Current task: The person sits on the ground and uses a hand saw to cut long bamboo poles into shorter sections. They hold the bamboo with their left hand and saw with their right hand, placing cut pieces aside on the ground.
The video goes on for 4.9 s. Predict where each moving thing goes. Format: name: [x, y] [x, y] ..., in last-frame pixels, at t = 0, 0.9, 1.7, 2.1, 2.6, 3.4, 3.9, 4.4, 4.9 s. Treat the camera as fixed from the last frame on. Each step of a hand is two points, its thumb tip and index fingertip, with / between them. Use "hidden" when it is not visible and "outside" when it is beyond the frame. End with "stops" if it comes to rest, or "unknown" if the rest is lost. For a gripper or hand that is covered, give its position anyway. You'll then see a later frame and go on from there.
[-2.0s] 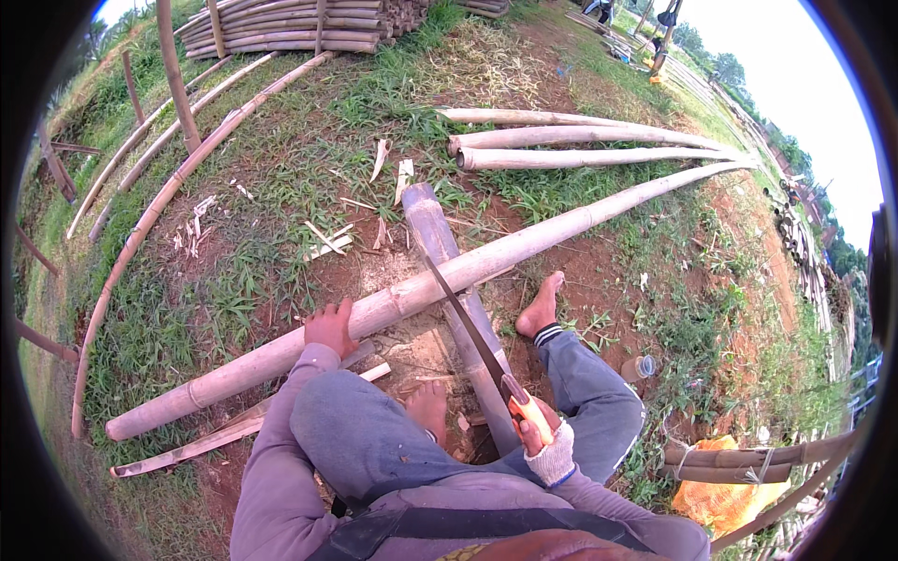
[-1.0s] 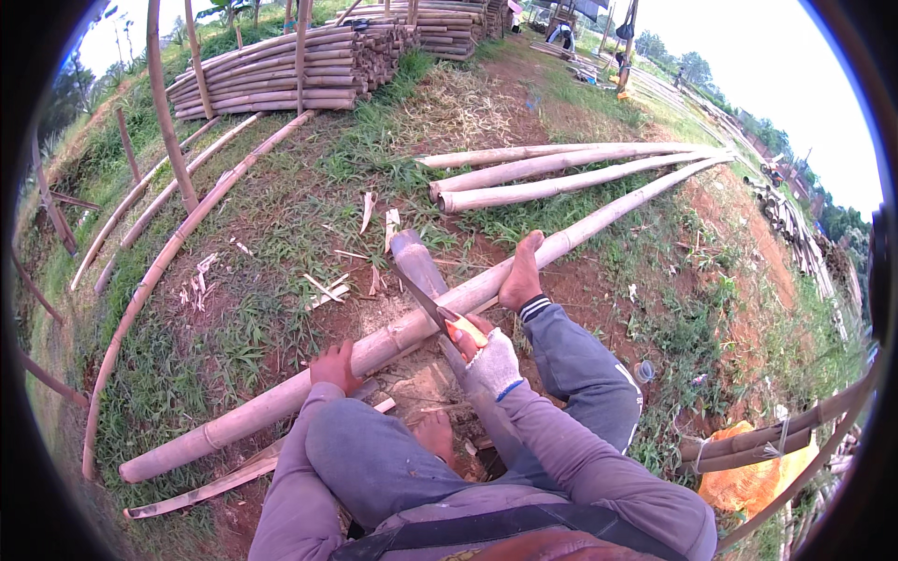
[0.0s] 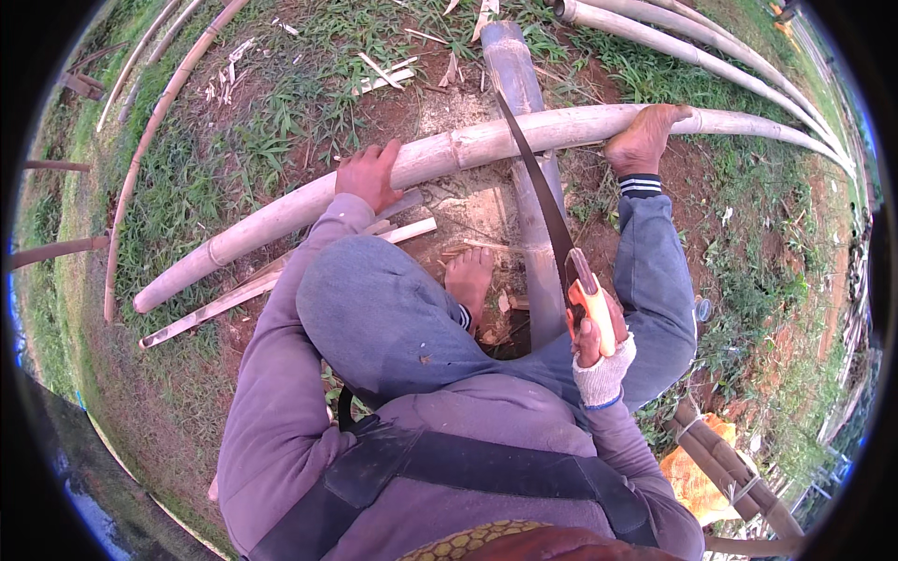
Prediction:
hand saw with orange handle: [561, 241] [540, 137] [549, 201] [538, 142] [540, 129] [572, 269] [566, 262] [565, 246] [559, 237]
long bamboo pole: [547, 130] [521, 132] [537, 128] [571, 126] [579, 130] [546, 129] stops
right hand: [583, 295]/[591, 267] [571, 184]/[575, 166] [590, 275]/[604, 248] [568, 191]/[572, 173] [558, 174]/[564, 158] [587, 330]/[594, 301] [587, 322]/[599, 293] [588, 300]/[599, 272] [583, 294]/[593, 270]

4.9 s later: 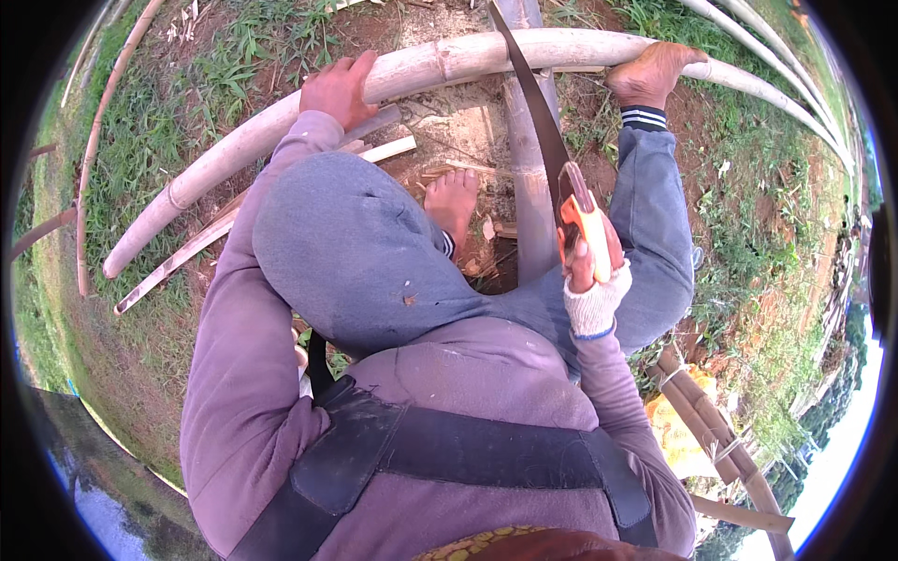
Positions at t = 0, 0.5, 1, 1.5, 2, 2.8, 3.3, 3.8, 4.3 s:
hand saw with orange handle: [558, 165] [562, 111] [541, 49] [591, 189] [572, 168] [534, 39] [539, 46] [547, 80] [557, 126]
long bamboo pole: [540, 49] [570, 55] [575, 53] [561, 52] [548, 49] [574, 54] [576, 56] [569, 58] [561, 58]
right hand: [583, 232]/[594, 206] [578, 185]/[589, 162] [548, 111]/[563, 95] [612, 261]/[615, 254] [596, 239]/[602, 239] [554, 98]/[567, 103] [554, 114]/[565, 117] [563, 143]/[574, 145] [564, 182]/[575, 185]

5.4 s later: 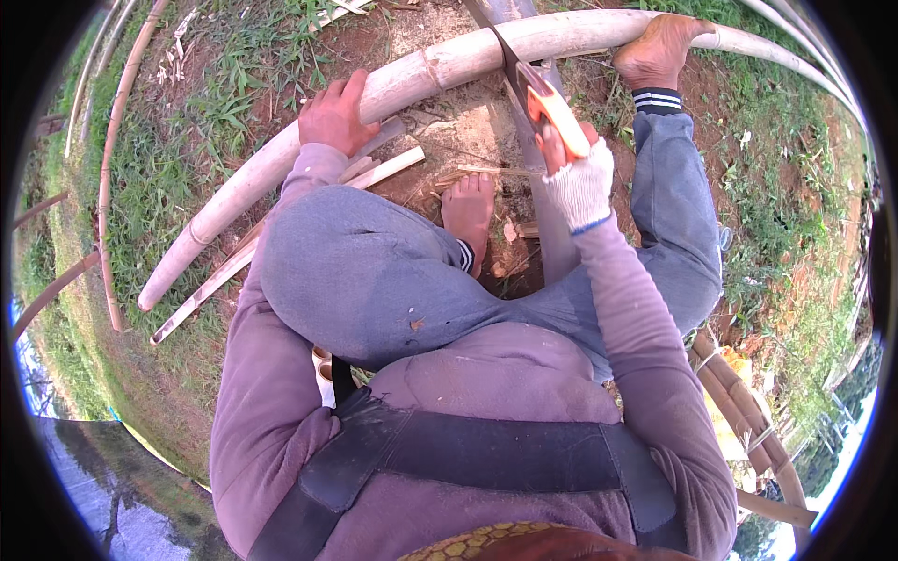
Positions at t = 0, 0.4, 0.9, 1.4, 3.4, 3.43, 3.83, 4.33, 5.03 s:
hand saw with orange handle: [521, 77] [555, 182] [551, 174] [543, 162] hidden hidden hidden hidden hidden
long bamboo pole: [533, 36] [508, 34] [509, 35] [513, 34] [614, 53] stops
short bamboo section: hidden hidden hidden hidden [232, 346] [231, 359] [251, 326] [259, 430] [278, 472]
left hand: [366, 128]/[356, 78] [357, 135]/[341, 86] [359, 136]/[345, 85] [357, 135]/[343, 85] [342, 191]/[323, 164] [337, 196]/[311, 173] [261, 226]/[272, 221] [235, 374]/[253, 372] [281, 354]/[258, 361]
right hand: [537, 130]/[552, 130] [574, 247]/[584, 239] [570, 244]/[583, 239] [565, 232]/[577, 227] [524, 104]/[494, 102] [523, 103]/[486, 110] [532, 101]/[495, 105] [491, 101]/[492, 73] [549, 159]/[548, 132]

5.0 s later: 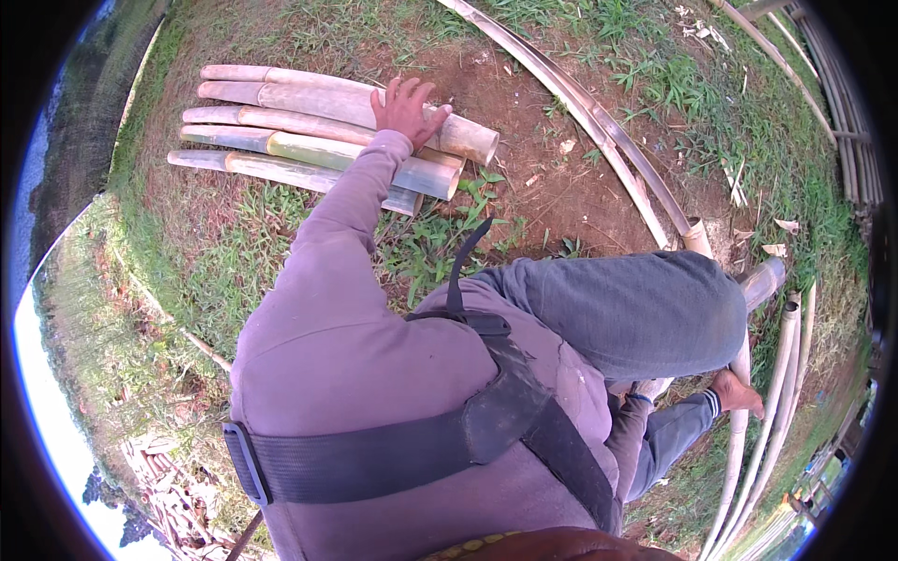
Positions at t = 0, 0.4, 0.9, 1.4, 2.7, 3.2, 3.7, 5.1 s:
hand saw with orange handle: hidden hidden [681, 319] [681, 319] [681, 319] [665, 301] [684, 333] [688, 472]
long bamboo pole: [738, 414] [738, 414] [738, 414] [738, 414] [713, 274] [732, 299] [737, 310] [752, 365]
short bamboo section: [358, 109] [347, 121] [590, 240] stops
left hand: [448, 115]/[429, 85] [455, 141]/[452, 113] [557, 193]/[561, 172] [727, 281]/[747, 256] outside [672, 216]/[708, 202] [694, 222]/[725, 203] [807, 339]/[815, 317]
right hand: [650, 346]/[667, 340] [656, 351]/[664, 350] [693, 371]/[700, 376] [643, 400]/[652, 413] [643, 401]/[650, 414] [609, 304]/[611, 309] [639, 357]/[646, 362] [693, 479]/[691, 480]

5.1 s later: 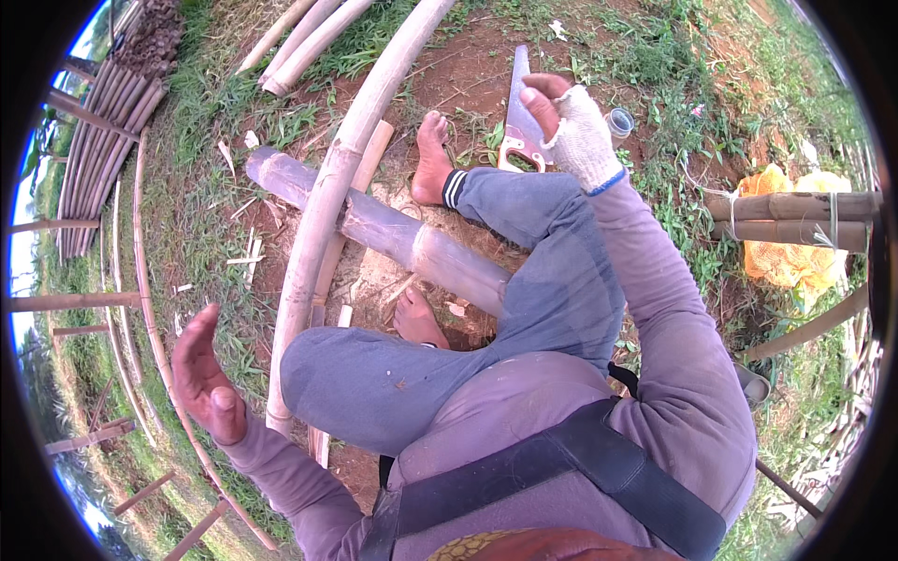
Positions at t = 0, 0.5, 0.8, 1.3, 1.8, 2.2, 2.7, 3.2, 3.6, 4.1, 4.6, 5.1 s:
long bamboo pole: [337, 175] [337, 175] [337, 175] [337, 175] [337, 175] [337, 175] [337, 175] [368, 116] [363, 123] [369, 110] [368, 112] [348, 145]

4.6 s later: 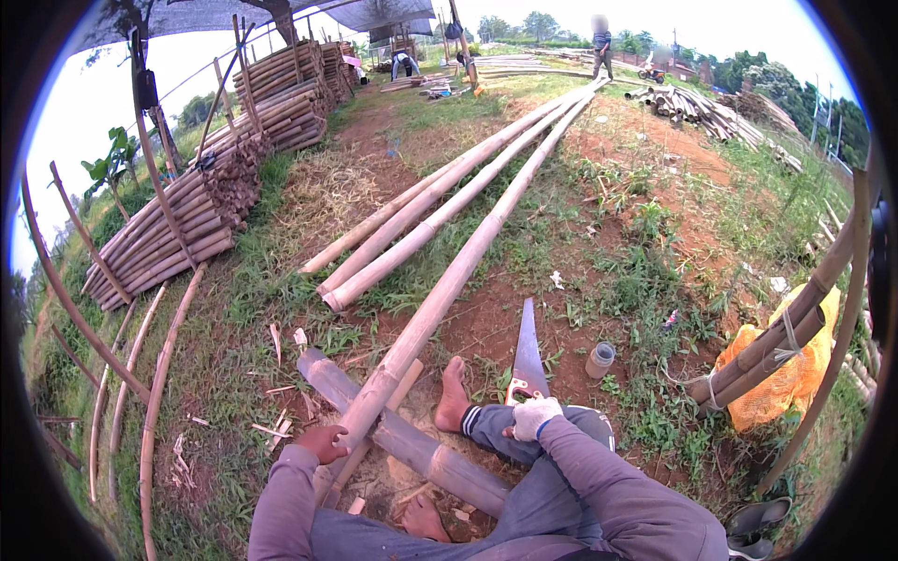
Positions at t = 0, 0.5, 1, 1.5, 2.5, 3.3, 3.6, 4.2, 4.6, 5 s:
hand saw with orange handle: [528, 362] [528, 362] [528, 362] [528, 362] [528, 362] [528, 362] [520, 357] [533, 356] [477, 314] [421, 357]
long bamboo pole: [407, 348] [387, 371] [325, 480] [325, 480] [325, 480] [325, 480] [385, 388] [394, 383] [384, 393] [384, 394]
pale split bamboo strip: outside outside outside outside outside [280, 499] [305, 467] [320, 456] [319, 462] [315, 467]
left hand: [349, 453]/[344, 432] [343, 452]/[337, 430] [375, 537]/[361, 528] outside/[333, 549] [371, 478]/[365, 469] [372, 425]/[356, 416] [361, 426]/[349, 415] [362, 419]/[352, 406] stops
right hand: [507, 433]/[523, 418] [506, 431]/[525, 413] [520, 424]/[530, 398] [523, 413]/[530, 388] [392, 455]/[370, 445] [396, 398]/[377, 371] [513, 401]/[518, 387] [517, 397]/[526, 383] [486, 359]/[494, 351] [464, 387]/[466, 377]

